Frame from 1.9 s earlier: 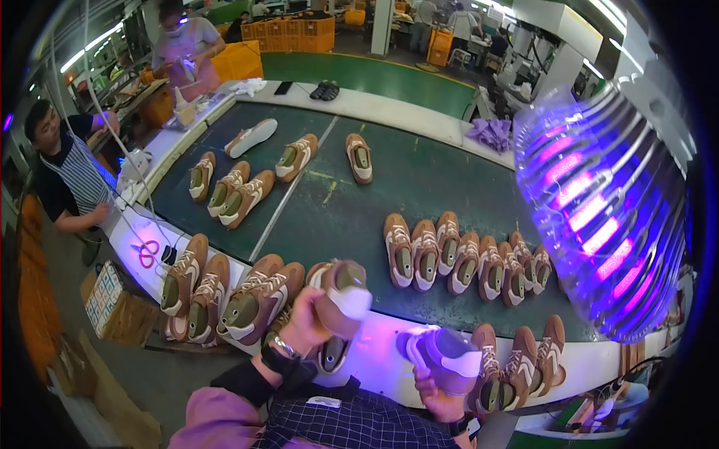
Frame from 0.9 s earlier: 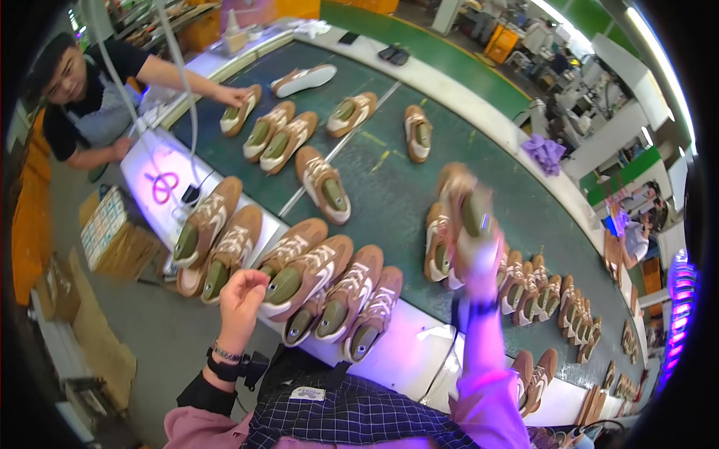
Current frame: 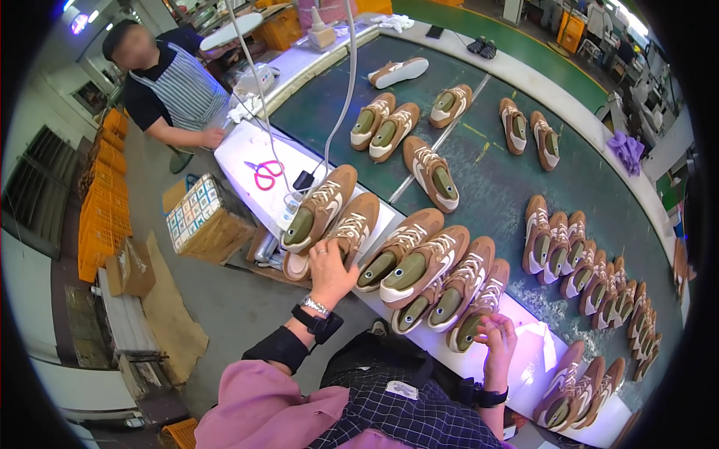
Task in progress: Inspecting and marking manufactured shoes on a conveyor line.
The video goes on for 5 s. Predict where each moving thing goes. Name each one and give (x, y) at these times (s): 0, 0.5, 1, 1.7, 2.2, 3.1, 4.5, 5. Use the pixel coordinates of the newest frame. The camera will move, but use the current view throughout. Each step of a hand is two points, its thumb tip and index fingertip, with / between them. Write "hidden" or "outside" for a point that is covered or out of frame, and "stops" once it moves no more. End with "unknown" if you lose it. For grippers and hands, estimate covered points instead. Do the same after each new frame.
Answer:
brown sneaker with white trim: (348, 232) (342, 238) (485, 304) (509, 312) (498, 312) (524, 295) (508, 290) (514, 330)
brown sneaker with white trim: (561, 382) (561, 382) (561, 382) (552, 372) (536, 370) (582, 338) (569, 348) (551, 363)
left hand: (352, 263)/(337, 242) (329, 262)/(330, 234) (432, 306)/(445, 264) (500, 321)/(510, 319) (480, 320)/(495, 312) (517, 283)/(525, 267) (501, 283)/(506, 276) (513, 305)/(520, 308)
right hand: (489, 323)/(490, 317) (488, 321)/(489, 316) (515, 339)/(491, 295) (532, 393)/(540, 396) (537, 388)/(539, 372) (603, 352)/(597, 325) (577, 362)/(571, 343) (576, 371)/(565, 348)

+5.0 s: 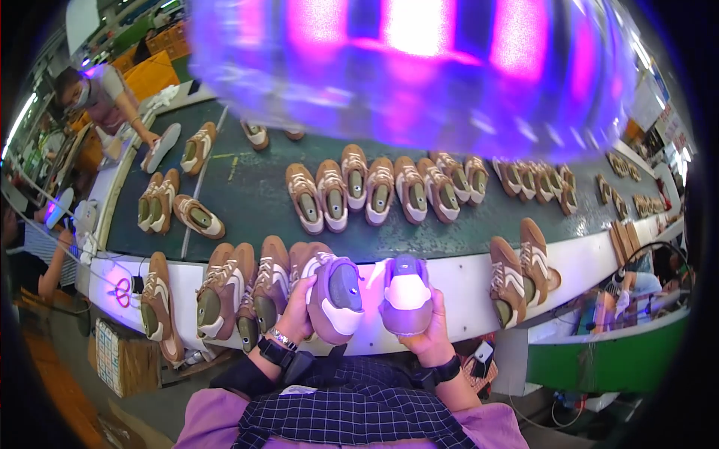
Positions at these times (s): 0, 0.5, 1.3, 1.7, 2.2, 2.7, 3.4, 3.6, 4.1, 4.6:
brown sneaker with white trim: (331, 294) (354, 275) stops
brown sneaker with white trim: (406, 294) (403, 301) (430, 297) (404, 305) (405, 311) (407, 312) (412, 307) (412, 306) (416, 303) (420, 300)
thin marking pen: hidden hidden (461, 331) (471, 306) (466, 283) (457, 277) (465, 278) (464, 277) (470, 278) (477, 285)
left hand: (313, 275)/(330, 272) (398, 333)/(405, 273) (425, 320)/(441, 267) (403, 329)/(407, 287) (404, 334)/(404, 296) (406, 334)/(407, 298) (410, 330)/(413, 291) (410, 327)/(413, 289) (412, 324)/(417, 286) (415, 321)/(419, 282)
right hand: (436, 284)/(406, 272) (430, 304)/(403, 300) (436, 322)/(450, 282) (455, 296)/(451, 275) (439, 286)/(434, 288) (432, 285)/(428, 287) (437, 284)/(434, 285) (438, 282)/(434, 283) (442, 281)/(439, 283) (448, 284)/(444, 288)

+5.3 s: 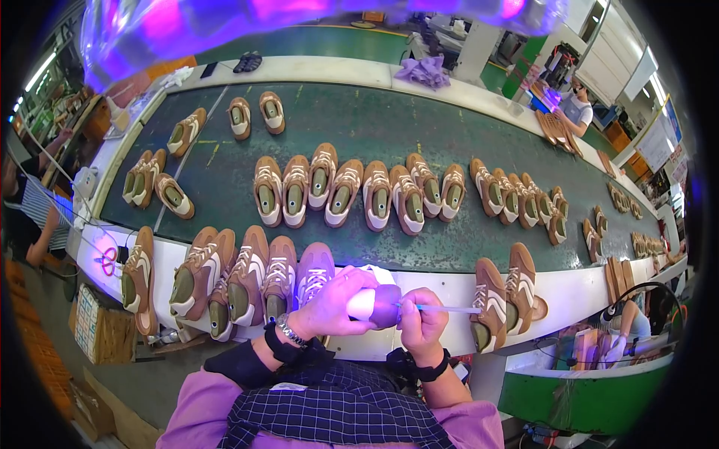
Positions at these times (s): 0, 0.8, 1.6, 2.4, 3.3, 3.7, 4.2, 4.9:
brown sneaker with white trim: (316, 275) (316, 275) (316, 275) (321, 296) (354, 304) (317, 279) (294, 281) (298, 280)
brown sneaker with white trim: (376, 305) (375, 293) (381, 301) (392, 346) (405, 341) (440, 306) (424, 290) (422, 291)
left hand: (370, 324)/(377, 286) (374, 285)/(381, 271) (388, 278)/(394, 285) (325, 309)/(311, 299) (352, 311)/(357, 304) (305, 286)/(317, 265) (281, 287)/(293, 273) (286, 286)/(299, 274)
right hand: (407, 300)/(404, 304) (410, 312)/(406, 314) (411, 305)/(410, 307) (415, 351)/(386, 349) (426, 344)/(393, 344) (456, 314)/(435, 290) (430, 297)/(413, 282) (428, 296)/(412, 285)

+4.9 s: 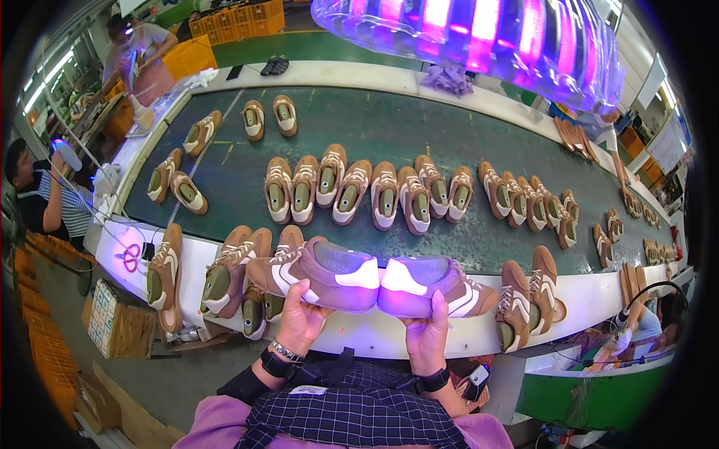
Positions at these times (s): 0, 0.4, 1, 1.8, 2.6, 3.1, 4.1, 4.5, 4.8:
brown sneaker with white trim: (317, 276) (318, 275) (317, 278) (317, 273) (241, 176) stops
brown sneaker with white trim: (435, 288) (436, 286) (436, 288) (447, 287) (354, 116) (313, 109) stops
brown sneaker with white trim: (279, 190) (279, 190) (279, 190) (279, 190) (279, 190) (282, 184) (387, 261) (428, 318) (449, 311)
brown sneaker with white trim: (304, 189) (304, 189) (304, 189) (304, 189) (304, 189) (298, 176) (430, 239) (456, 297) (424, 297)
left hand: (304, 280)/(317, 270) (308, 281)/(319, 268) (309, 282)/(319, 272) (311, 279)/(317, 267) (243, 193)/(248, 198) (299, 208)/(275, 195) (393, 280)/(376, 259) (436, 322)/(433, 306) (404, 296)/(399, 282)
right hand: (441, 293)/(426, 282) (441, 292)/(426, 282) (440, 292)/(426, 282) (442, 297)/(434, 286) (362, 118)/(350, 125) (304, 204)/(326, 205) (463, 274)/(453, 258) (479, 326)/(473, 313) (438, 327)/(437, 315)

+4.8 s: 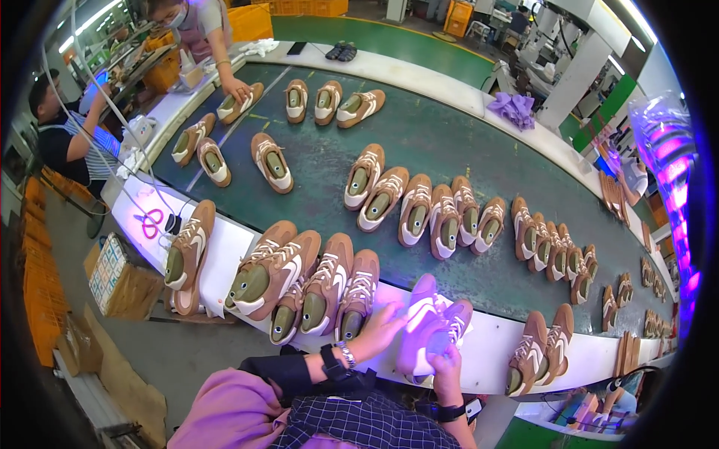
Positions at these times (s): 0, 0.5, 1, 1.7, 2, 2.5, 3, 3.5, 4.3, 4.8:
brown sneaker with white trim: (421, 326) (404, 320) stops
brown sneaker with white trim: (364, 176) (364, 176) (360, 170) (501, 325) (476, 354) stops
brown sneaker with white trim: (383, 199) (383, 199) (383, 199) (386, 192) (380, 194) (345, 248) (357, 303) (353, 309) (282, 282) (286, 288)
brown sneaker with white trim: (281, 274) (281, 274) (281, 274) (281, 274) (281, 274) (281, 274) (281, 274) (281, 274) (213, 262) (201, 262)
thin marking pen: hidden hidden (345, 171) (515, 349) (470, 380) hidden hidden hidden (275, 277) (286, 281)
left hand: (404, 317)/(404, 301) (345, 282)/(346, 271) (321, 312)/(326, 305) (387, 211)/(367, 192) (380, 208)/(365, 191) (323, 261)/(328, 243) (338, 343)/(325, 320) (263, 306)/(249, 267) (207, 298)/(212, 289) (180, 305)/(199, 282)
right hand: (429, 356)/(432, 344) (391, 204)/(402, 214) (351, 179)/(369, 176) (501, 346)/(522, 343) (468, 372)/(485, 375) (515, 351)/(506, 347) (376, 327)/(385, 308) (360, 326)/(381, 321) (277, 273)/(294, 258) (273, 274)/(292, 274)

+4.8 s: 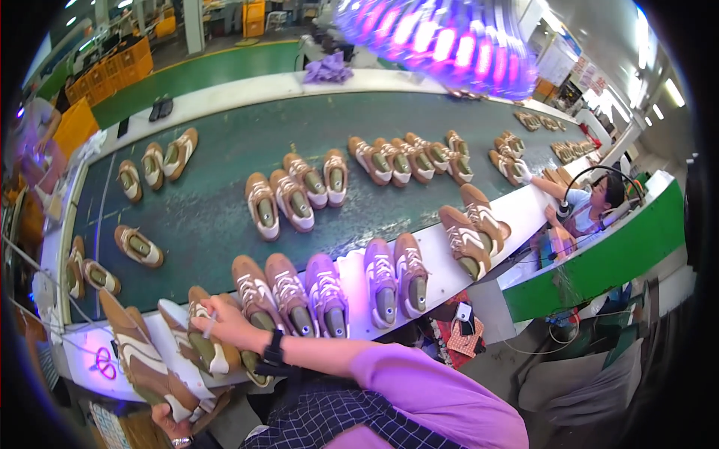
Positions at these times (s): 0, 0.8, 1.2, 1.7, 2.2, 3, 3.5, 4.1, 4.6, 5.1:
brown sneaker with white trim: (146, 357) (388, 273) (339, 267) (320, 257) (312, 270) (327, 262) (330, 253) (327, 285) (285, 275) (268, 285)
brown sneaker with white trim: (465, 241) (456, 240) (442, 246) (429, 254) (427, 255) (422, 256) (435, 247) (355, 286) (375, 246) (373, 247)
thin marking pen: (210, 326) (462, 243) hidden hidden hidden hidden hidden hidden hidden hidden
left hand: (164, 406)/(162, 378) (361, 281)/(387, 284) (307, 286)/(319, 272) (298, 259)/(311, 250) (280, 267)/(297, 254) (291, 256)/(308, 241) (298, 246)/(330, 235) (289, 282)/(310, 268) (258, 281)/(269, 259) (248, 289)/(254, 274)
right hand: (197, 326)/(211, 317) (458, 237)/(477, 223) (453, 269)/(468, 259) (433, 255)/(451, 243) (440, 247)/(444, 246) (432, 263)/(441, 256) (461, 257)/(458, 246) (385, 263)/(361, 269) (403, 230)/(378, 228) (398, 239)/(379, 233)

